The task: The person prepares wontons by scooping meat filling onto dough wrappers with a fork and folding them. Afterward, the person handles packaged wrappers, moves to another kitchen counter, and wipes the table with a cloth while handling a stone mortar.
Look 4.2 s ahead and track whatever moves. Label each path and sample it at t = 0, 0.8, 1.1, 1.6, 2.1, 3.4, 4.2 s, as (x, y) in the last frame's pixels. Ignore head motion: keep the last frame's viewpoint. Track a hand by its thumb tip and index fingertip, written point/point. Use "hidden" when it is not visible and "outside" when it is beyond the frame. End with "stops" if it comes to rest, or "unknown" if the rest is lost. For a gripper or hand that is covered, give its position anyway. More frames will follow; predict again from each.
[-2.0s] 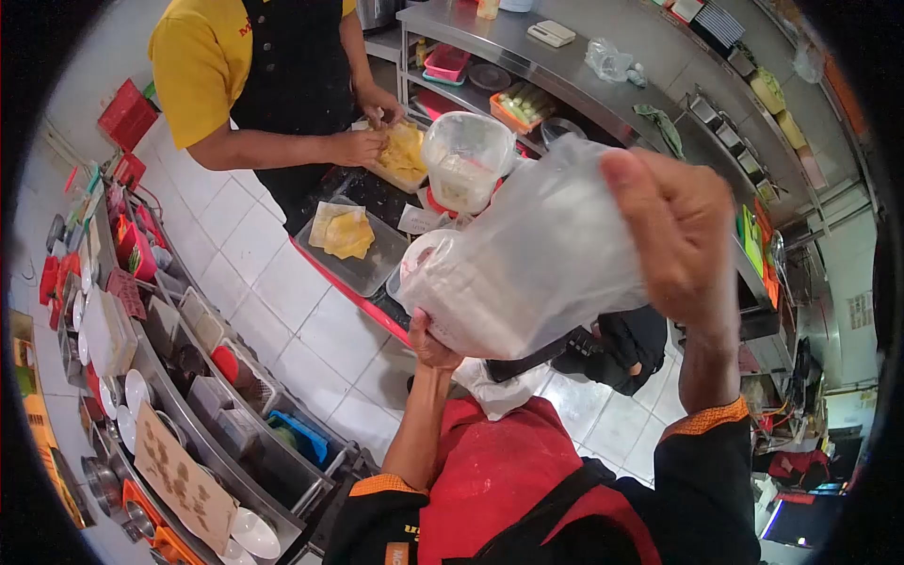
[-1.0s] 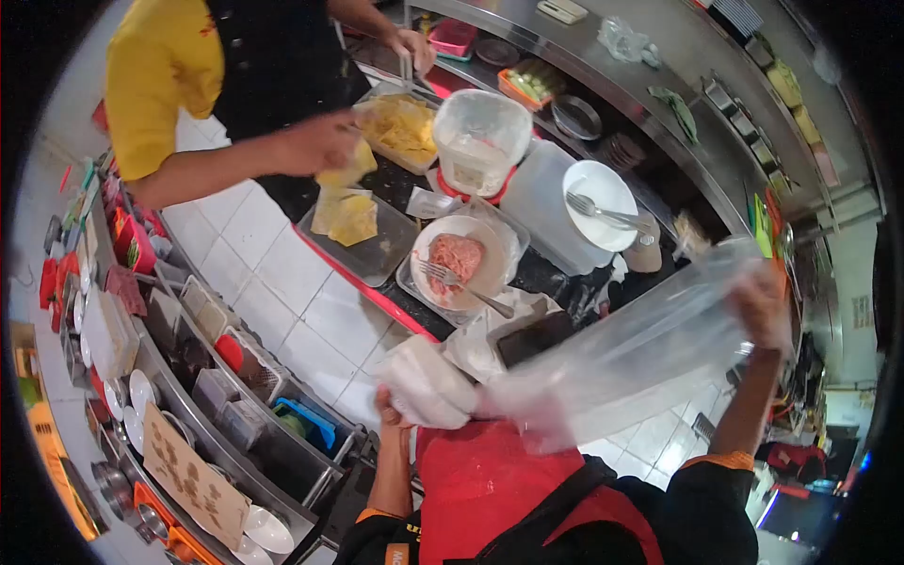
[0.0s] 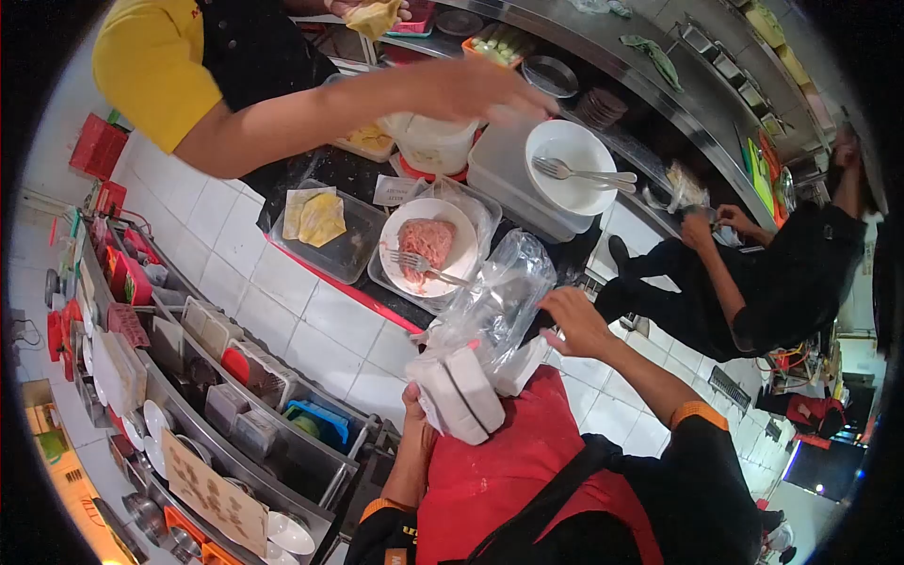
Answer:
stack of white wrapper packs: (459, 394) (468, 357) (471, 353) (472, 361) (499, 316) stops
black smartphone: (538, 325) (590, 315) (525, 277) (531, 264) stops
white printed paper slip: (429, 410) (443, 378) (447, 373) (462, 377) (518, 315) (394, 192) hidden
left hand: (399, 385)/(443, 356) (424, 355)/(460, 326) (427, 354)/(459, 329) (437, 356)/(464, 338) (499, 310)/(477, 298) (377, 194)/(364, 181) (657, 234)/(648, 226)
right hand: (544, 330)/(540, 293) (614, 337)/(596, 284) (535, 318)/(538, 265) (521, 311)/(526, 277) (519, 309)/(531, 292) (551, 322)/(553, 310) (689, 307)/(684, 305)

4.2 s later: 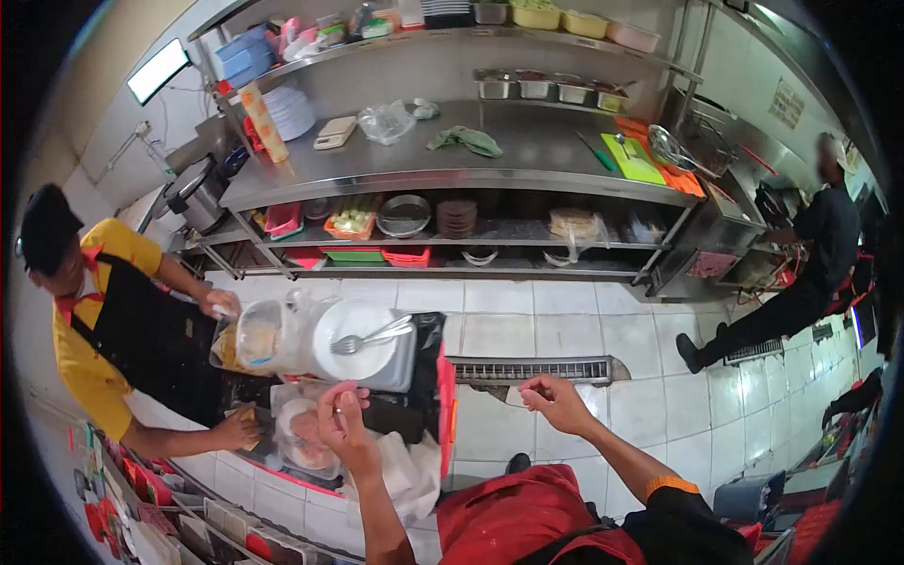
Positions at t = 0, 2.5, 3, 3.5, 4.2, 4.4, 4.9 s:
shallow round stone mortar: hidden hidden hidden hidden (479, 132) (504, 149) (519, 154)

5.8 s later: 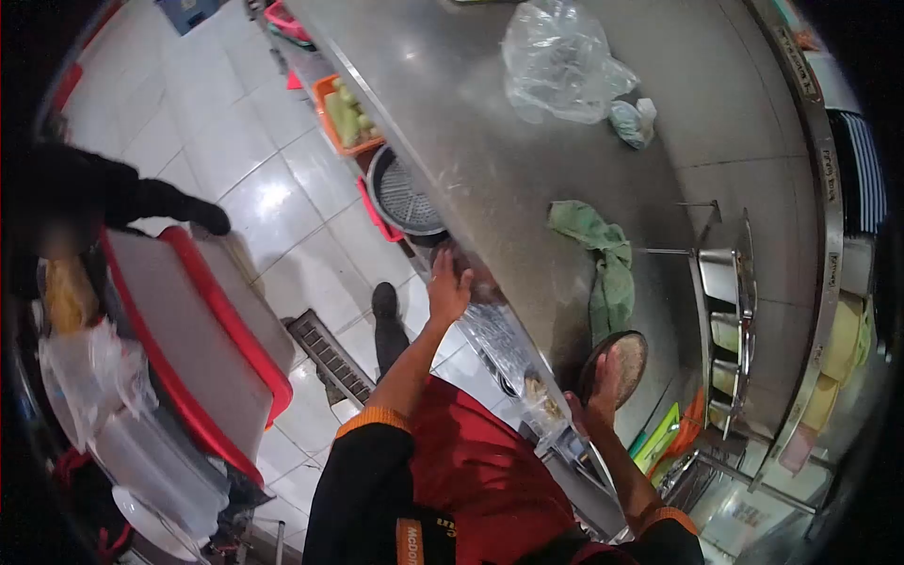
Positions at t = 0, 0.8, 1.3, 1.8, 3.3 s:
left hand: (458, 275)/(450, 268) (563, 325)/(569, 314) (567, 335)/(571, 321) (542, 323)/(541, 306) (415, 439)/(427, 411)
right hand: (565, 394)/(602, 354) (558, 407)/(596, 371) (556, 408)/(596, 372) (568, 407)/(602, 379) (599, 405)/(626, 382)

